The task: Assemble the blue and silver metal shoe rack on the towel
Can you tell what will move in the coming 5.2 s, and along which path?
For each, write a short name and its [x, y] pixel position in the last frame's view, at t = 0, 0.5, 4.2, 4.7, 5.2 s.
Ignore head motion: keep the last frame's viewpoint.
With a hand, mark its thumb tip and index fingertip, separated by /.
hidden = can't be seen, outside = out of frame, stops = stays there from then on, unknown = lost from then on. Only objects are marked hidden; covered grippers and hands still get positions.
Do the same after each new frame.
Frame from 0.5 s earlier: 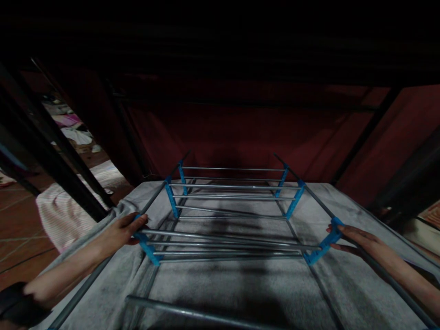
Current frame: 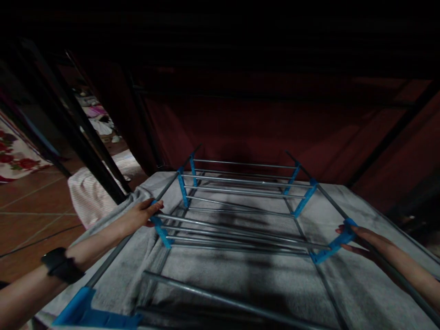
left hand: [168, 200]/[163, 207] [167, 192]/[169, 188] unknown
right hand: [347, 226]/[341, 226] [360, 220]/[348, 217] [299, 211]/[299, 213] [320, 203]/[317, 199] [285, 214]/[276, 211]

